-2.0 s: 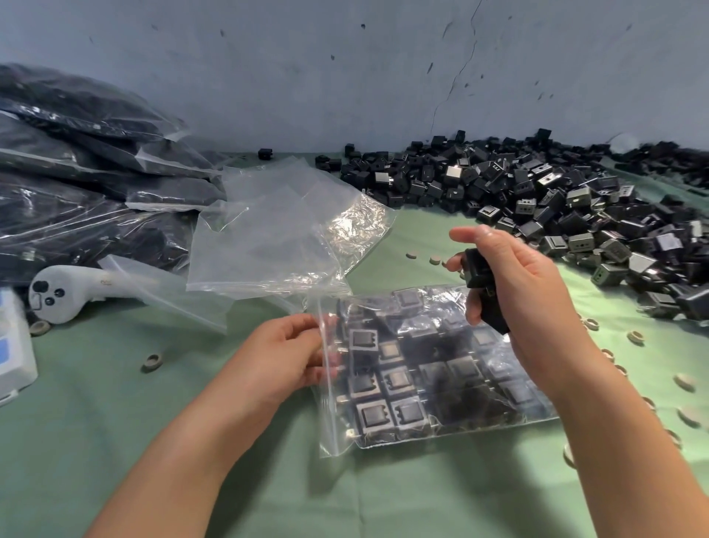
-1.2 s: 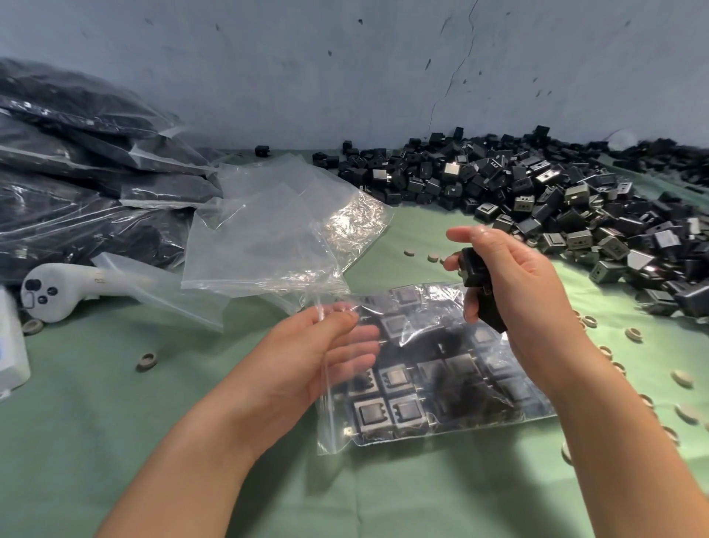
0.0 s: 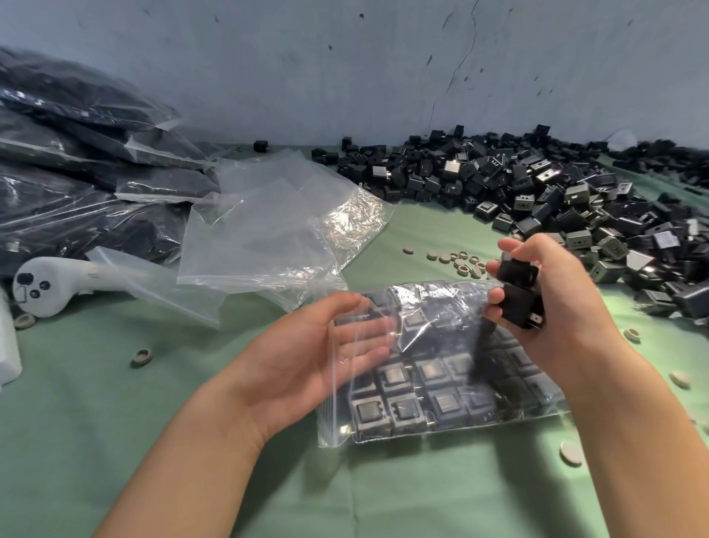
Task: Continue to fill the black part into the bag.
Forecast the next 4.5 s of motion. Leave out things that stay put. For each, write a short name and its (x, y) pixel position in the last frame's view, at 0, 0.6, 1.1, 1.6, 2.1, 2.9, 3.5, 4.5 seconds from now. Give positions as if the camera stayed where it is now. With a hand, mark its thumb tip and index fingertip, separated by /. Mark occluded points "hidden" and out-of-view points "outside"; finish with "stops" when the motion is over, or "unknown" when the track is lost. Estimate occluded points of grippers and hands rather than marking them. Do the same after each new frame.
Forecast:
black charger plug: (517, 272) (424, 261) (339, 296) (281, 337) (344, 325) (370, 325) (380, 323) (393, 327)
black charger plug: (521, 307) (465, 311) (394, 348) hidden hidden hidden hidden hidden
left hand: (366, 298)/(379, 305) (286, 260)/(295, 253) (365, 293)/(369, 278) (281, 329)/(276, 326) (348, 326)/(349, 329) (348, 316)/(348, 336) (338, 304)/(349, 321) (350, 304)/(361, 317)
right hand: (506, 254)/(491, 243) (427, 253)/(411, 243) (360, 283)/(334, 258) (452, 256)/(444, 237) (435, 281)/(415, 282) (419, 289)/(400, 285) (423, 289)/(400, 288) (410, 290)/(384, 288)

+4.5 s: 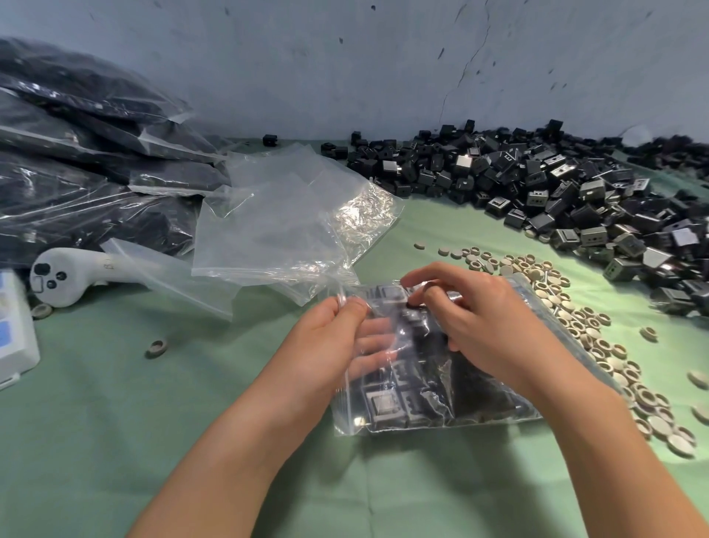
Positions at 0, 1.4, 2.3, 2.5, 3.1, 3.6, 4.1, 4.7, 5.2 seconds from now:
black charger plug: (408, 322) (414, 316) (417, 317) (417, 317) (420, 318) (419, 319) (434, 318) hidden hidden
black charger plug: hidden hidden hidden hidden hidden hidden hidden (450, 300) (348, 291)
left hand: (364, 298)/(375, 311) (377, 304)/(378, 306) (369, 306)/(376, 310) (372, 306)/(382, 309) (375, 305)/(384, 309) (375, 304)/(382, 307) (394, 300)/(394, 306) (298, 266)/(303, 259) (336, 267)/(351, 269)
right hand: (425, 284)/(399, 282) (447, 279)/(437, 295) (496, 268)/(500, 295) (480, 268)/(475, 295) (451, 302)/(443, 296) (472, 331)/(453, 302) (461, 318)/(446, 295) (437, 280)/(420, 223) (344, 267)/(325, 234)

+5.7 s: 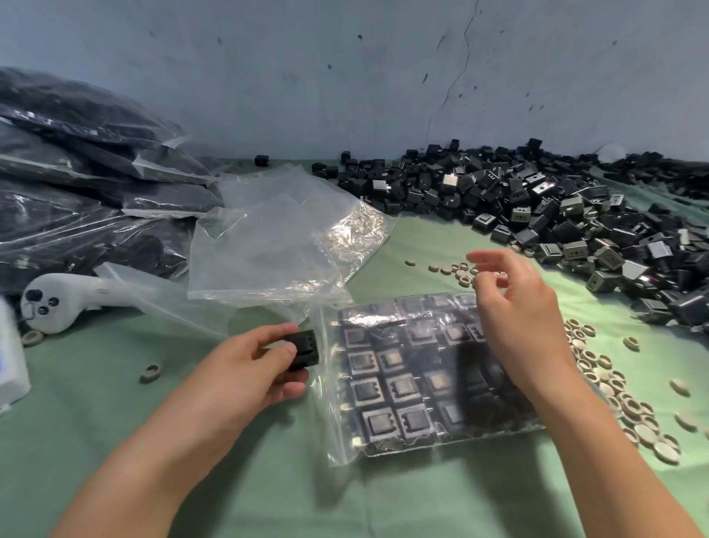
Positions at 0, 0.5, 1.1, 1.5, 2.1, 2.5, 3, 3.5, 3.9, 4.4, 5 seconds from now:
clear zip bag of black chargers: (439, 374) (440, 373) (441, 373) (442, 375) (441, 375) (441, 350) stops
black charger plug: (300, 349) (347, 346) (372, 345) (391, 335) (398, 335) (399, 334) hidden hidden hidden hidden hidden
handful of black charger plugs: hidden hidden hidden hidden hidden hidden hidden hidden hidden (605, 273) (586, 264)
left hand: (289, 346)/(303, 330) (351, 336)/(352, 336) (335, 318)/(344, 326) (369, 327)/(369, 326) (371, 323)/(373, 321) (316, 312)/(330, 318) (277, 305)/(283, 282) (509, 235)/(496, 207) (651, 280)/(623, 231) (605, 287)/(616, 264) (601, 275)/(605, 254)
right hand: (482, 270)/(465, 253) (468, 277)/(451, 264) (459, 283)/(440, 274) (430, 302)/(417, 301) (424, 306)/(417, 288) (459, 276)/(455, 259) (533, 242)/(531, 221) (612, 304)/(590, 294) (610, 301)/(595, 282) (616, 309)/(590, 295) (613, 306)/(588, 304)

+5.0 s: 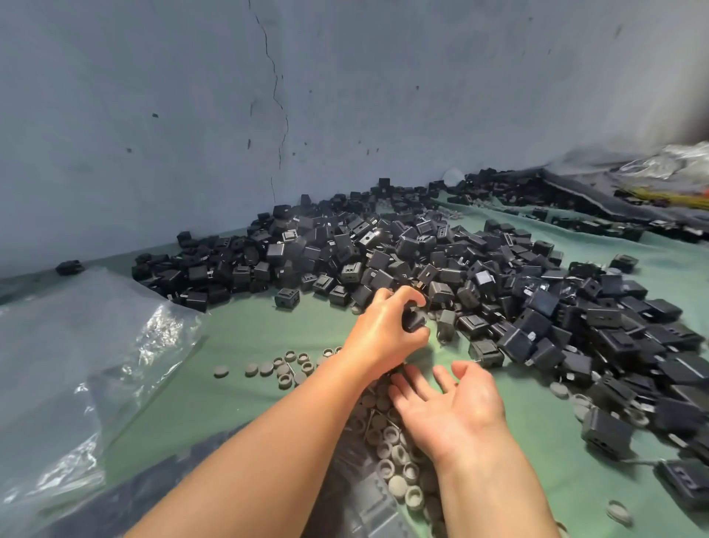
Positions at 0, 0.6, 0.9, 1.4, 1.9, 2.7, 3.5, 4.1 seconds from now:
clear zip bag of black chargers: (222, 494) (222, 494) (222, 494) (222, 494) (222, 494) (222, 494) outside outside
handful of black charger plugs: (412, 318) (380, 364) (353, 403) (450, 443) (460, 432) outside (284, 480) (280, 499)
black charger plug: hidden hidden hidden hidden (383, 324) outside outside outside
left hand: (428, 327)/(427, 302) (420, 319)/(411, 313) (369, 357)/(368, 339) (408, 334)/(411, 310) (408, 318)/(400, 291) outside outside outside
right hand: (441, 366)/(429, 361) (423, 337)/(390, 321) (382, 371)/(349, 355) (481, 415)/(465, 379) (483, 403)/(479, 383) (390, 513)/(360, 452) (290, 447)/(282, 400) (278, 469)/(270, 414)

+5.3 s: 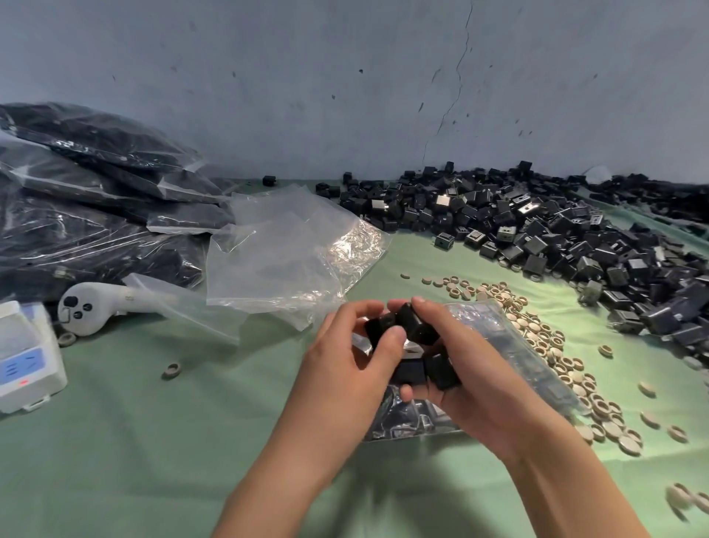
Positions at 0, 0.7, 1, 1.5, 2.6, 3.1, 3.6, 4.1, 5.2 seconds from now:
clear zip bag of black chargers: (454, 368) (454, 368) (454, 368) (415, 373) stops
handful of black charger plugs: (415, 349) (475, 325) (482, 327) (490, 325) (485, 332) (480, 331) (476, 332) (456, 338) (464, 334)
black charger plug: (379, 331) (306, 372) (318, 375) (348, 382) (372, 388) (382, 376) (389, 370) hidden hidden
left hand: (398, 325)/(391, 306) (295, 365)/(300, 355) (312, 366)/(316, 356) (329, 372)/(363, 368) (335, 368)/(335, 372) (356, 373)/(347, 368) (363, 366)/(357, 361) (318, 324)/(314, 306) (312, 349)/(309, 353)
right hand: (408, 298)/(378, 309) (466, 288)/(454, 283) (472, 292)/(461, 288) (482, 291)/(474, 286) (473, 300)/(467, 294) (467, 300)/(462, 292) (462, 300)/(456, 292) (435, 301)/(430, 296) (454, 303)/(443, 296)

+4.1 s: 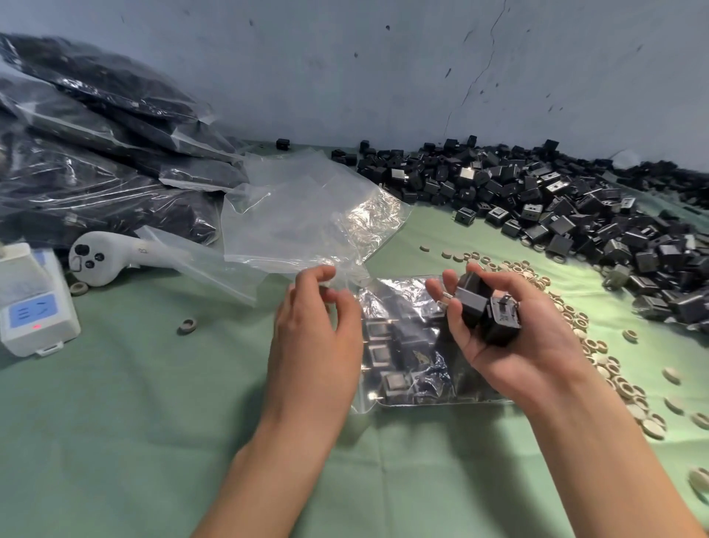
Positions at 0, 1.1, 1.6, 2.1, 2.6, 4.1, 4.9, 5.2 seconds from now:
handful of black charger plugs: (489, 308) (497, 306) (500, 308) (502, 307) (481, 299) (460, 320) (512, 314) (505, 340)
black charger plug: hidden (339, 334) (367, 335) (382, 330) (383, 330) (402, 333) (405, 338) (409, 342)
left hand: (345, 285)/(339, 267) (333, 313)/(330, 317) (357, 324)/(380, 328) (365, 304)/(355, 302) (369, 317)/(370, 313) (364, 309)/(372, 306) (359, 316)/(369, 317) (360, 315)/(369, 317)
right hand: (469, 270)/(463, 264) (489, 273)/(476, 266) (490, 275)/(477, 269) (495, 268)/(481, 264) (450, 282)/(464, 308) (422, 317)/(423, 316) (470, 317)/(466, 314) (456, 365)/(455, 323)

